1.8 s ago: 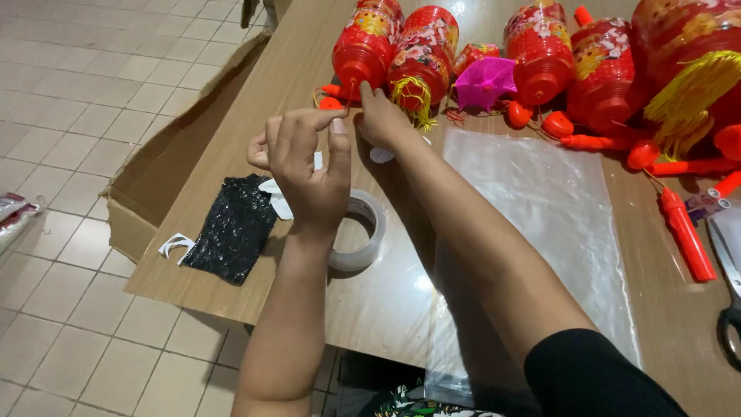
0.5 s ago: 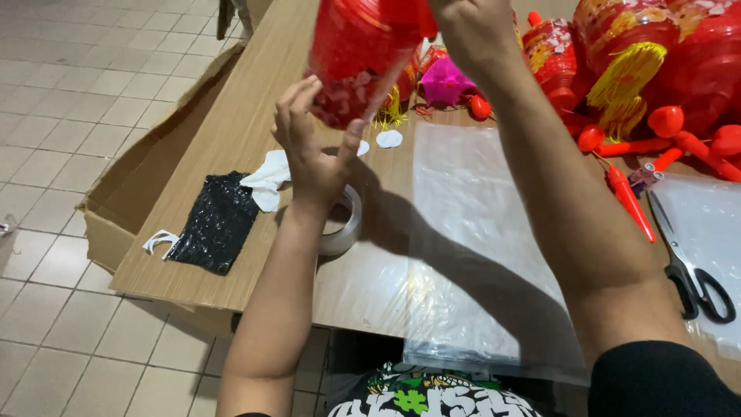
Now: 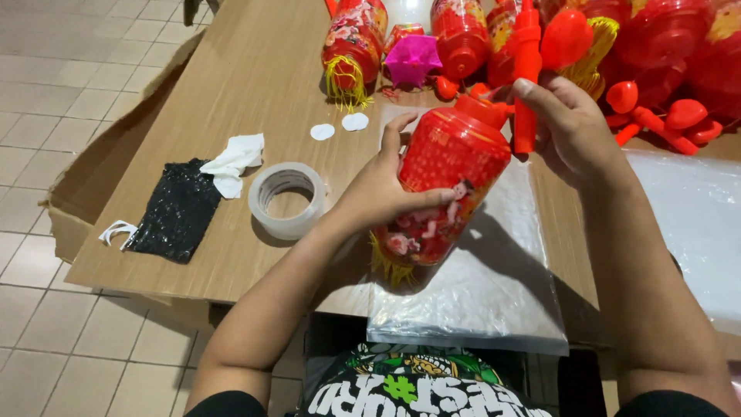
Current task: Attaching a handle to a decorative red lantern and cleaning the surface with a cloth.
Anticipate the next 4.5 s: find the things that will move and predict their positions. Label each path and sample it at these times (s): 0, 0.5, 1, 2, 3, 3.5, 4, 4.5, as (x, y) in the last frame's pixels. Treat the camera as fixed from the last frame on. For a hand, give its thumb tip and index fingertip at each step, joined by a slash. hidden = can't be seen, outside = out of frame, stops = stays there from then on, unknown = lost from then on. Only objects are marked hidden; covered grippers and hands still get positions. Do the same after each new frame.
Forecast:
red decorated lantern with yellow tassel: (446, 183) (434, 155) (480, 137) (463, 121) stops
red plastic lantern handle: (526, 81) (551, 170) (544, 209) (497, 198) (494, 191) (493, 190) (482, 191) (484, 189)
left hand: (449, 195)/(416, 115) (462, 131)/(416, 107) (467, 179)/(501, 108) (478, 187)/(470, 186) (470, 171)/(458, 185) (473, 172)/(458, 187) (468, 166)/(453, 193) (459, 166)/(451, 189)
right hand: (519, 88)/(506, 88) (542, 171)/(544, 170) (540, 205)/(526, 219) (492, 213)/(485, 193) (490, 211)/(495, 187) (490, 210)/(491, 190) (480, 203)/(480, 195) (479, 203)/(489, 180)

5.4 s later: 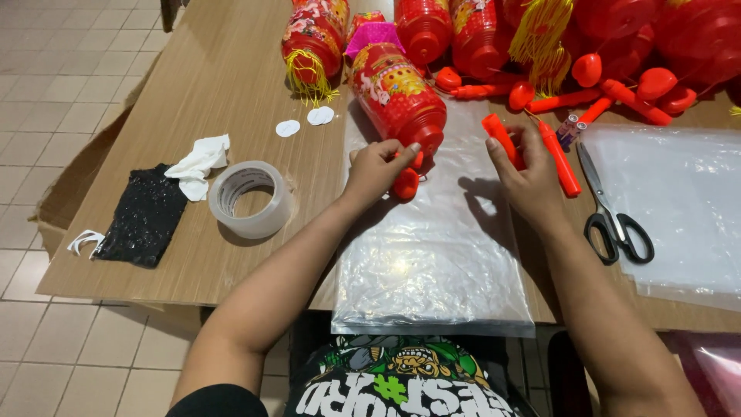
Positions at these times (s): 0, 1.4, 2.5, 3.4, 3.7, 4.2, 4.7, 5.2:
red plastic lantern handle: (504, 141) (400, 170) (419, 197) (414, 191) (362, 142) (360, 152) (389, 167) (398, 174)
bunch of small batteries: (570, 130) (574, 123) (451, 164) hidden hidden hidden hidden hidden
left hand: (419, 146)/(412, 164) (405, 167)/(406, 158) (432, 206)/(424, 189) (424, 193)/(417, 182) (369, 134)/(365, 129) (350, 130)/(370, 131) (401, 173)/(404, 151) (400, 183)/(402, 163)
right hand: (487, 146)/(499, 136) (557, 125)/(565, 116) (443, 171)/(439, 149) (435, 143)/(429, 121) (411, 191)/(394, 179) (405, 190)/(394, 170) (425, 176)/(428, 155) (422, 187)/(417, 162)

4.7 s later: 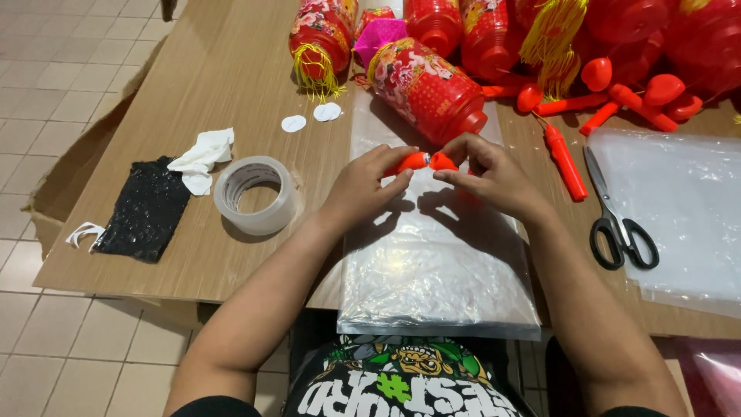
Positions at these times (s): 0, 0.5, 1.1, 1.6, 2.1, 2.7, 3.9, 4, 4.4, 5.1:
red plastic lantern handle: (401, 166) (409, 173) (413, 175) (414, 176) (412, 179) (408, 189) (406, 175) (411, 178) stops
left hand: (413, 172)/(416, 150) (411, 183)/(413, 162) (409, 184)/(416, 164) (418, 184)/(420, 167) (415, 178)/(421, 171) (413, 188)/(420, 187) (420, 186)/(420, 166) stops
right hand: (437, 176)/(440, 154) (433, 186)/(428, 161) (428, 182)/(425, 170) (430, 175)/(424, 180) (430, 191)/(427, 172) (428, 199)/(426, 177) (426, 171)/(427, 179) (425, 167)/(428, 183) (426, 174)/(427, 187) (425, 182)/(422, 177)

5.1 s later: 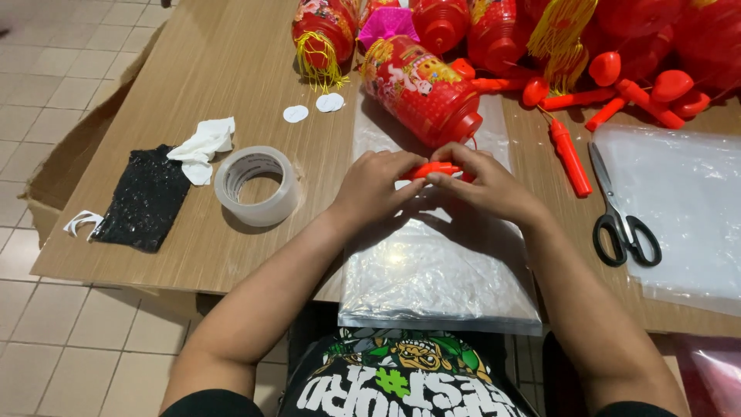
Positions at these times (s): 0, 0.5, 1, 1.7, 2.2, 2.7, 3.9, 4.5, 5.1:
red plastic lantern handle: (418, 171) (422, 176) (426, 175) (427, 174) (413, 174) (411, 181) (415, 183) (431, 169) (404, 158)
small white paper disc: (295, 114) (295, 114) (295, 114) (295, 114) (296, 115) (296, 116) hidden (298, 99) (298, 99)
left hand: (426, 181)/(426, 165) (428, 183)/(429, 168) (428, 184)/(424, 174) (429, 181)/(425, 171) (337, 86)/(330, 72) (291, 113)/(284, 102) (330, 93)/(326, 84) (437, 187)/(434, 173) (406, 156)/(422, 150)
right hand: (431, 176)/(427, 172) (430, 172)/(430, 183) (428, 175)/(420, 179) (433, 179)/(425, 171) (437, 177)/(435, 171) (432, 190)/(435, 179) (433, 198)/(439, 183) (441, 163)/(443, 166) (499, 108)/(498, 101)

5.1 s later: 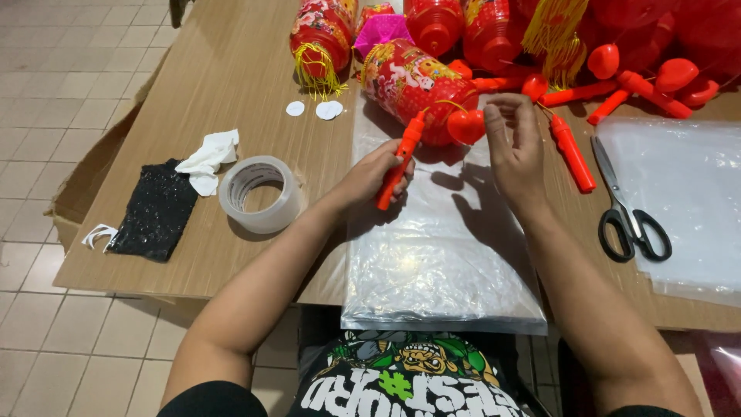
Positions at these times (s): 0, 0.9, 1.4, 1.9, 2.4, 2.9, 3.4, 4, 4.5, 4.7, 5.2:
red decorated lantern with yellow tassel: (418, 89) (408, 96) (404, 101) (397, 101) (413, 99) (457, 129) (455, 118) (426, 156) (419, 159) (420, 155) (443, 122)
red plastic lantern handle: (401, 162) (393, 152) (384, 149) (408, 135) (501, 78) (454, 54) (351, 106) (359, 148) (353, 152) (356, 153) (365, 152)
left hand: (402, 160)/(418, 154) (394, 146)/(408, 133) (386, 138)/(400, 121) (404, 143)/(418, 118) (493, 99)/(515, 53) (453, 31)/(479, 25) (350, 103)/(368, 84) (346, 124)/(375, 131) (345, 126)/(369, 140) (351, 129)/(373, 140) (361, 131)/(382, 137)
right hand: (487, 109)/(487, 102) (501, 105)/(487, 107) (486, 124)/(479, 113) (410, 192)/(456, 113) (429, 168)/(493, 86) (427, 181)/(447, 110) (479, 131)/(445, 113) (457, 124)/(406, 151) (448, 128)/(403, 158) (450, 124)/(405, 154) (449, 135)/(460, 106)

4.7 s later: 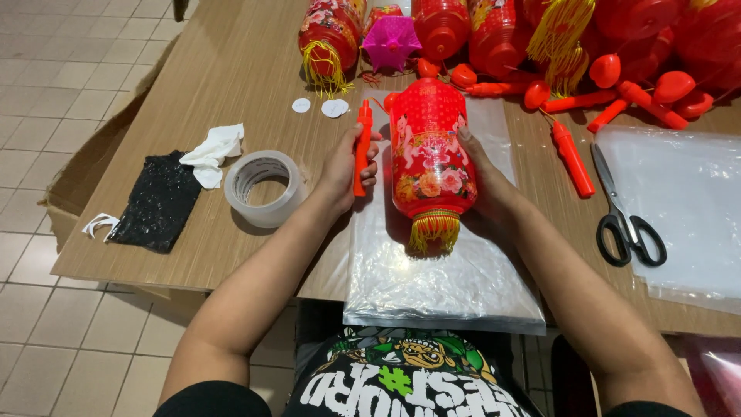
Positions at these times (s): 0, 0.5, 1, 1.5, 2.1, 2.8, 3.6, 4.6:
red decorated lantern with yellow tassel: (431, 151) (452, 120) (458, 116) (465, 117) (466, 101) stops
red plastic lantern handle: (362, 149) (372, 148) (356, 139) (376, 150) (406, 158) (421, 174) (425, 173) (406, 199)
left hand: (359, 125)/(380, 137) (369, 127)/(389, 134) (349, 113)/(374, 125) (385, 133)/(396, 139) (414, 167)/(409, 151) (430, 173)/(429, 179) (435, 181)/(429, 174) (423, 174)/(431, 193)
right hand: (461, 121)/(414, 150) (458, 133)/(468, 105) (461, 160)/(491, 88) (470, 160)/(483, 89) (417, 164)/(415, 172) (434, 146)/(440, 187) (428, 146)/(434, 189) (422, 147)/(437, 197)

